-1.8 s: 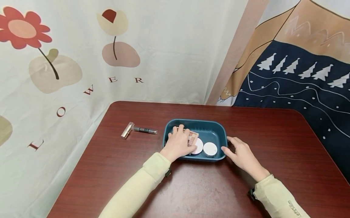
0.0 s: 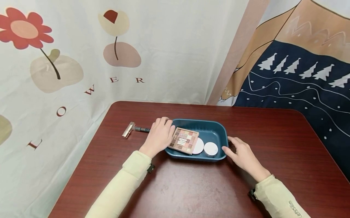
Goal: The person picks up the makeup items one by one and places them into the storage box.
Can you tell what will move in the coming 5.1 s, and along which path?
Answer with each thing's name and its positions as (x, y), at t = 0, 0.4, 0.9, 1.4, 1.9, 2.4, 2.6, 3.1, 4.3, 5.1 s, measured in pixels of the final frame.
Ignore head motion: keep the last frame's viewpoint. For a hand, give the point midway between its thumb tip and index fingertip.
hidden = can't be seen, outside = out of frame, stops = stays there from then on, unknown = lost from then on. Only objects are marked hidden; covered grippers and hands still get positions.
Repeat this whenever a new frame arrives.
slim dark makeup pencil: (144, 130) (144, 130) (144, 130) (144, 130) (144, 130) (144, 130) (146, 129) (147, 128) (150, 126) (159, 125)
left hand: (168, 125) (162, 124) (156, 127) (152, 129) (150, 131) (149, 131) (149, 131) (149, 130) (154, 127) (164, 125)

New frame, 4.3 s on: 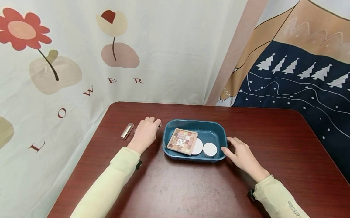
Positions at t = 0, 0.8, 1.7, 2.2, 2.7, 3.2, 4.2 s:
slim dark makeup pencil: (148, 129) (156, 128) (172, 131) (177, 134) (178, 136) stops
left hand: (153, 127) (163, 126) (172, 129) (178, 131) (180, 131) (179, 132) (176, 132)

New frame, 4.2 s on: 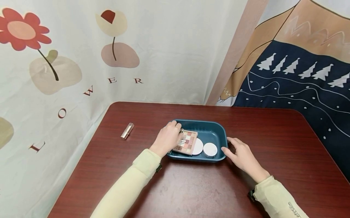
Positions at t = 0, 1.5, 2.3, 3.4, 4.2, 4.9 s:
left hand: (176, 132) (153, 126) (137, 128) (128, 131) (127, 134) (129, 130)

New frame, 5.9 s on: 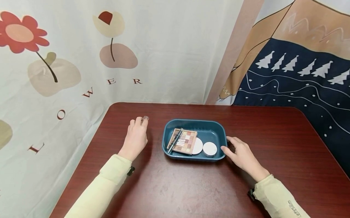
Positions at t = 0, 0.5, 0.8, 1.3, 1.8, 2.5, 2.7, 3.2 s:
gold lipstick tube: (144, 122) (150, 121) (154, 119) (164, 120) (171, 121) (175, 127) (175, 128) hidden
left hand: (140, 124) (146, 123) (151, 123) (160, 125) (167, 127) (171, 134) (171, 135) unknown

